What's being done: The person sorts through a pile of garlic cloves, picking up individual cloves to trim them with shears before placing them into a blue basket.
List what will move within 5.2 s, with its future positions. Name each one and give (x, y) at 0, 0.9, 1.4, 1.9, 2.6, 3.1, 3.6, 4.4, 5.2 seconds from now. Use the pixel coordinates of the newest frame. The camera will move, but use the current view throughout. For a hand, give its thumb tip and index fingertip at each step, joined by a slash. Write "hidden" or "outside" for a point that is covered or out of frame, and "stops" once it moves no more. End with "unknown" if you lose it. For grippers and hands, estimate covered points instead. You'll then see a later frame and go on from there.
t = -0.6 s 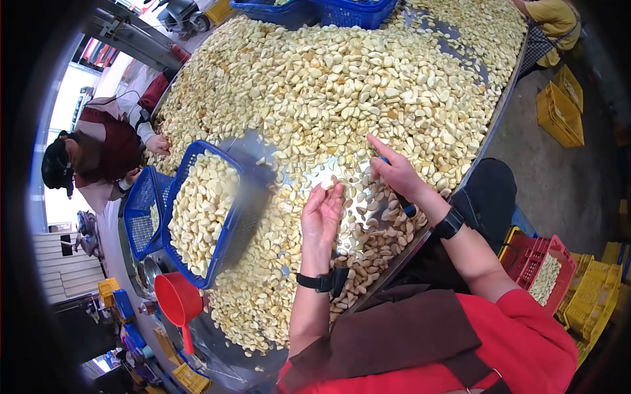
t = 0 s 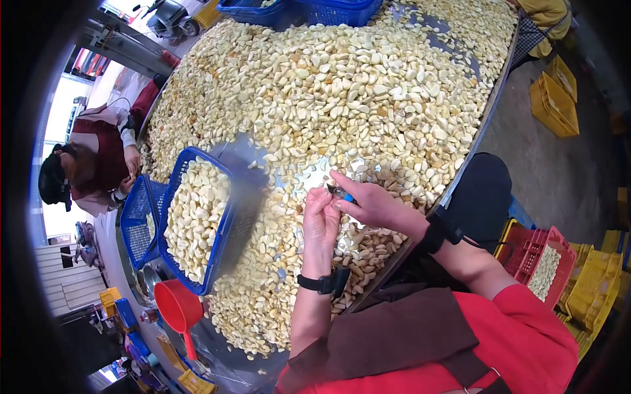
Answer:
blue-handled shears: (342, 194) (371, 158) (372, 158) (368, 161) (351, 191) (351, 191) (385, 148) (366, 162) (345, 196)
peeled garlic clove: hidden (322, 186) (318, 205) hidden hidden hidden hidden hidden hidden
peeled garlic clove: hidden hidden hidden hidden hidden hidden hidden (327, 171) (327, 187)
left hand: (326, 194)/(320, 189) (323, 188)/(325, 182) (321, 193)/(321, 179) (335, 192)/(330, 174) (336, 190)/(321, 177) (337, 193)/(325, 179) (326, 186)/(320, 169) (325, 177)/(325, 171) (324, 189)/(327, 178)
right hand: (339, 203)/(334, 171) (360, 163)/(364, 146) (363, 163)/(366, 145) (359, 166)/(363, 147) (348, 202)/(338, 170) (348, 201)/(338, 176) (375, 147)/(377, 120) (360, 171)/(361, 152) (341, 208)/(329, 172)

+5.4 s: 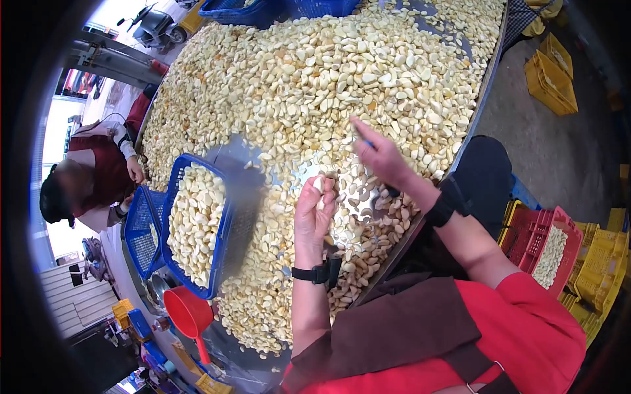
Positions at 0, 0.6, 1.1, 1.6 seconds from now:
blue-handled shears: (368, 144) (375, 137) (354, 166) (361, 149)
peeled garlic clove: hidden hidden (311, 185) (321, 197)
left hand: (313, 190)/(319, 178) (351, 185)/(348, 175) (308, 191)/(305, 182) (320, 178)/(323, 176)
right hand: (355, 147)/(352, 119) (368, 141)/(373, 122) (350, 174)/(348, 154) (355, 157)/(356, 135)

